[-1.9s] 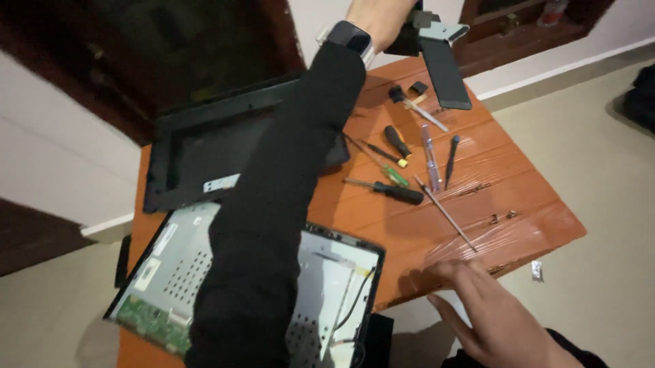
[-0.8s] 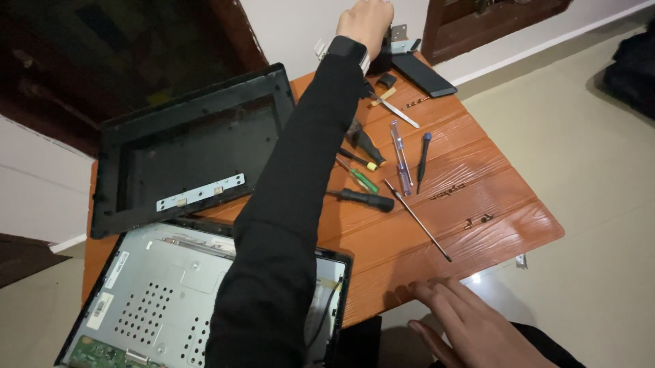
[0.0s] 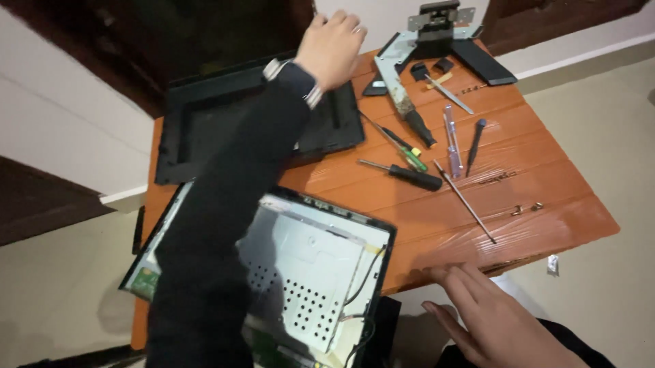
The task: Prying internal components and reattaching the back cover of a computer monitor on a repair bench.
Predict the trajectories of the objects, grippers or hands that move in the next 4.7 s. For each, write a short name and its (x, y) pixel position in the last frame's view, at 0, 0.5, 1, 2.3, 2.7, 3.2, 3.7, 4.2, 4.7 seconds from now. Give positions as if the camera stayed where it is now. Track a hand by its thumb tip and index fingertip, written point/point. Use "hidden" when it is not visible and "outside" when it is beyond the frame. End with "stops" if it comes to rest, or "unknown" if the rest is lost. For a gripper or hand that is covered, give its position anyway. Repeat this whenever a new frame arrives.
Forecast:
black plastic monitor back cover: (241, 121) (264, 111) (270, 108) (253, 65) (253, 76) (267, 82) (278, 84) (281, 89) (289, 93)
left hand: (362, 53)/(360, 33) (190, 110)/(171, 100) (167, 130)/(165, 131) (62, 103)/(72, 77) (69, 129)/(77, 110) (86, 139)/(98, 124) (49, 152)/(109, 122) (53, 157)/(108, 126) (109, 145)/(115, 117)
right hand: (429, 310)/(423, 278) (403, 228)/(404, 210) (348, 126)/(363, 110) (383, 90)/(381, 52) (401, 105)/(402, 92) (416, 128)/(417, 102) (438, 119)/(437, 118) (436, 133)/(441, 138) (437, 142)/(435, 109)

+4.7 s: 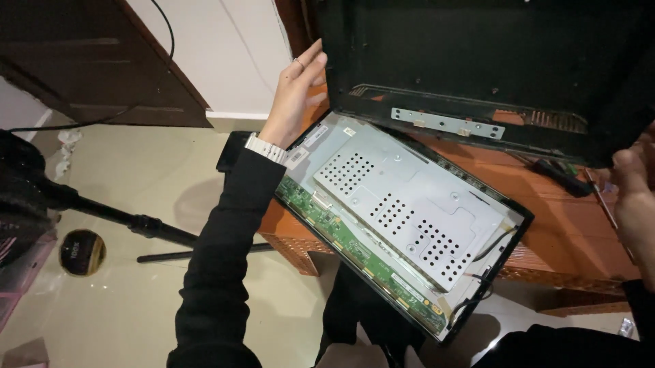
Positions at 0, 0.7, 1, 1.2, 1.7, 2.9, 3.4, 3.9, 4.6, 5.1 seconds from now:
black plastic monitor back cover: (481, 63) (483, 66) (482, 67) (478, 67) (480, 69) (453, 107) (450, 71) (424, 129) (406, 117) (389, 116)
left hand: (323, 59)/(320, 38) (343, 68)/(325, 29) (363, 80)/(315, 19) (408, 112)/(304, 32) (393, 106)/(307, 35) (271, 61)/(314, 65) (289, 66)/(288, 34) (262, 52)/(302, 70) (309, 38)/(327, 51) (307, 53)/(321, 70)
right hand: (619, 155)/(636, 122) (613, 152)/(623, 131) (618, 155)/(629, 145) (604, 152)/(585, 148) (617, 159)/(621, 133) (607, 211)/(606, 202) unknown

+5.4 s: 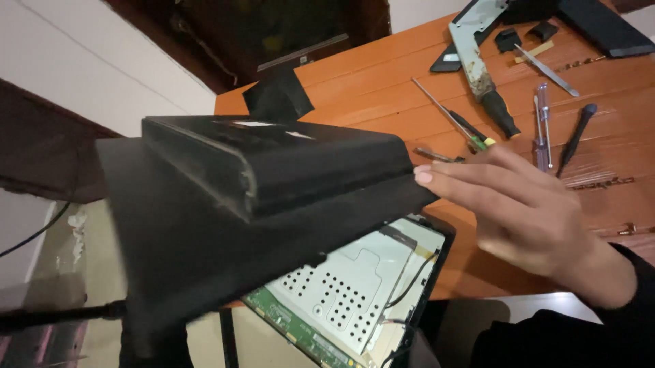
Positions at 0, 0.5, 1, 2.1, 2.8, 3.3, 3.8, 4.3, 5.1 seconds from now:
black plastic monitor back cover: (261, 189) (286, 245) (301, 258) (305, 248) (352, 221) (319, 239) (319, 251) (308, 256) (292, 264)
left hand: (159, 136)/(191, 144) (141, 165)/(169, 179) (153, 179)/(211, 184) (155, 206)/(196, 193) (142, 226)/(193, 206) (135, 217)/(179, 200) (170, 225)/(194, 202) (192, 214)/(202, 195) (182, 216)/(194, 196)
right hand: (488, 181)/(428, 179) (441, 258)/(420, 252) (450, 274)/(417, 270) (471, 254)/(441, 231) (513, 171)/(518, 148) (506, 218)/(487, 192) (492, 233)/(466, 209) (459, 259)/(438, 229) (411, 349)/(385, 308)

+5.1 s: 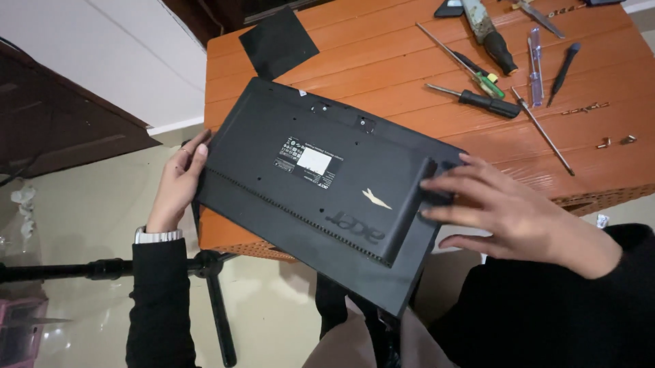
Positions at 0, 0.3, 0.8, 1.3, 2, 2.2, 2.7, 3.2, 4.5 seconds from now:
black plastic monitor back cover: (325, 187) (328, 187) (324, 186) (326, 185) (319, 189) (310, 197) (284, 205) (262, 198) (248, 197)
left hand: (204, 146)/(210, 132) (205, 143)/(218, 140) (205, 144)/(220, 140) (206, 147)/(215, 139) (192, 133)/(209, 142) (179, 109)/(204, 123) (162, 204)/(161, 196) (183, 260)/(195, 240) (158, 270)/(187, 242)
right hand: (444, 249)/(425, 210) (437, 243)/(429, 232) (446, 246)/(427, 235) (451, 252)/(425, 237) (465, 190)/(461, 165) (448, 233)/(445, 212) (397, 311)/(393, 290) (347, 362)/(325, 327) (307, 313)/(296, 293)

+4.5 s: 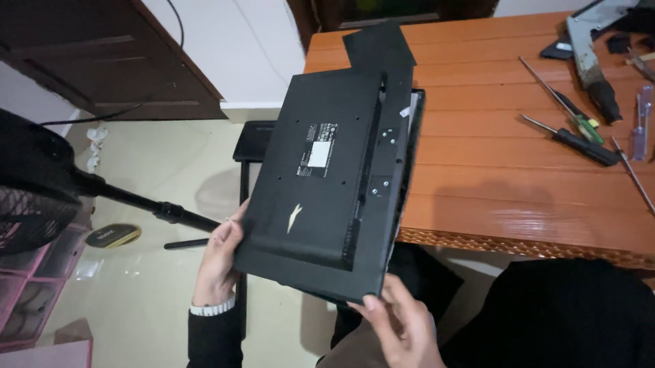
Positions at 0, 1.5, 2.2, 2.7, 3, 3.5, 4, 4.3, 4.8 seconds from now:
black plastic monitor back cover: (322, 179) (364, 141) (294, 173) (332, 183) (339, 182) (341, 178) (338, 180) (361, 168) (371, 158)
left hand: (235, 221)/(257, 205) (182, 181)/(155, 141) (249, 278)/(259, 246) (327, 290)/(326, 309) (320, 297)/(334, 270) (231, 316)/(261, 300) (211, 238)/(237, 210) (284, 273)/(272, 226) (291, 209)/(257, 180)

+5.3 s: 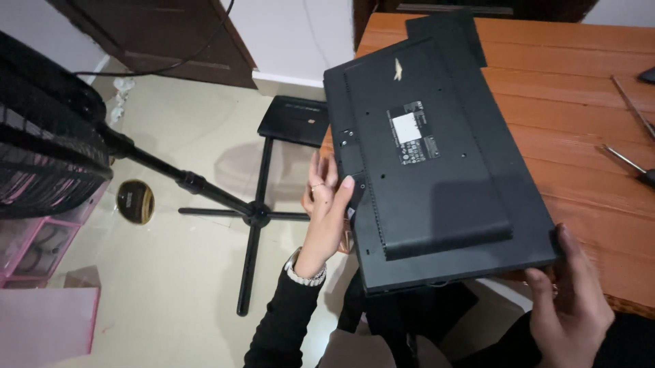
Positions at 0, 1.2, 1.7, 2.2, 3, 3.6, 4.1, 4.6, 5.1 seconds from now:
black plastic monitor back cover: (432, 158) (432, 169) (432, 164) (435, 164) (427, 165) (429, 169) (428, 173) (425, 171) (421, 170)
left hand: (345, 178)/(316, 151) (370, 198)/(338, 163) (436, 282)/(440, 251) (436, 278)/(455, 248) (438, 295)/(471, 250) (370, 48)/(346, 73) (362, 50)/(341, 76) (356, 60)/(348, 72) (354, 51)/(343, 72)
right hand: (535, 266)/(567, 233) (521, 274)/(549, 240) (502, 274)/(551, 238) (504, 273)/(573, 248) (524, 263)/(547, 251) (489, 270)/(522, 245) (492, 267)/(516, 250) (496, 267)/(526, 252) (490, 266)/(523, 249)

